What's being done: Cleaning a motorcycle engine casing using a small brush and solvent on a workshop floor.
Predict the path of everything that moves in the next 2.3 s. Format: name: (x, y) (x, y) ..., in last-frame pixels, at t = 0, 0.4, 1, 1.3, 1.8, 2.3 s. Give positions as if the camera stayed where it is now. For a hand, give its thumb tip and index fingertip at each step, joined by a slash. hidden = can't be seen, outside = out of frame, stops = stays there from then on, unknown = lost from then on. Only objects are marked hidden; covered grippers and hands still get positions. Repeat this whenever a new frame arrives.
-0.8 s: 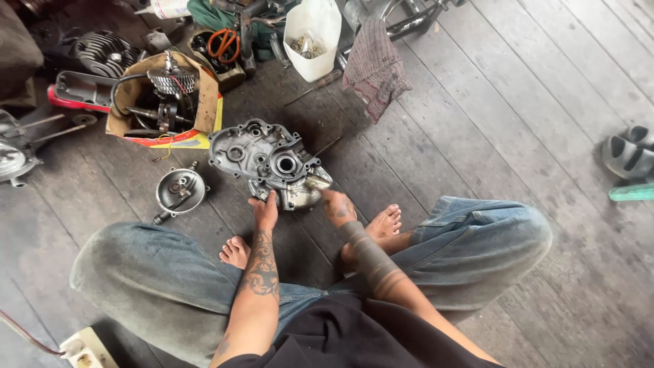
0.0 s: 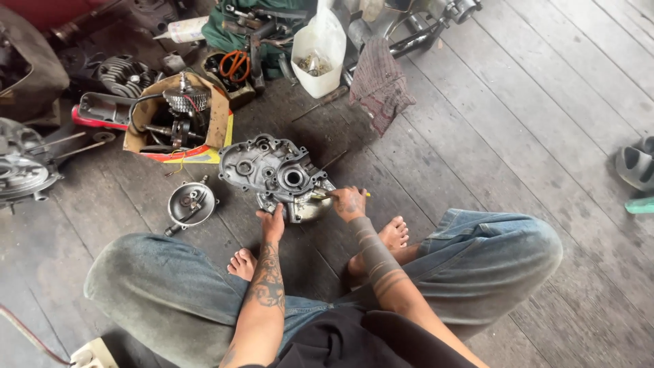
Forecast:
small yellow-handled brush: (340, 194) (336, 196) (349, 182) (354, 188) (367, 184) (347, 185)
left hand: (278, 203)/(257, 212) (278, 203)/(257, 211) (284, 199)/(268, 208) stops
right hand: (334, 200)/(330, 200) (329, 199)/(326, 200) (345, 186)/(342, 186) (348, 187)/(346, 187) (359, 186)/(357, 183) (341, 187)/(339, 183)

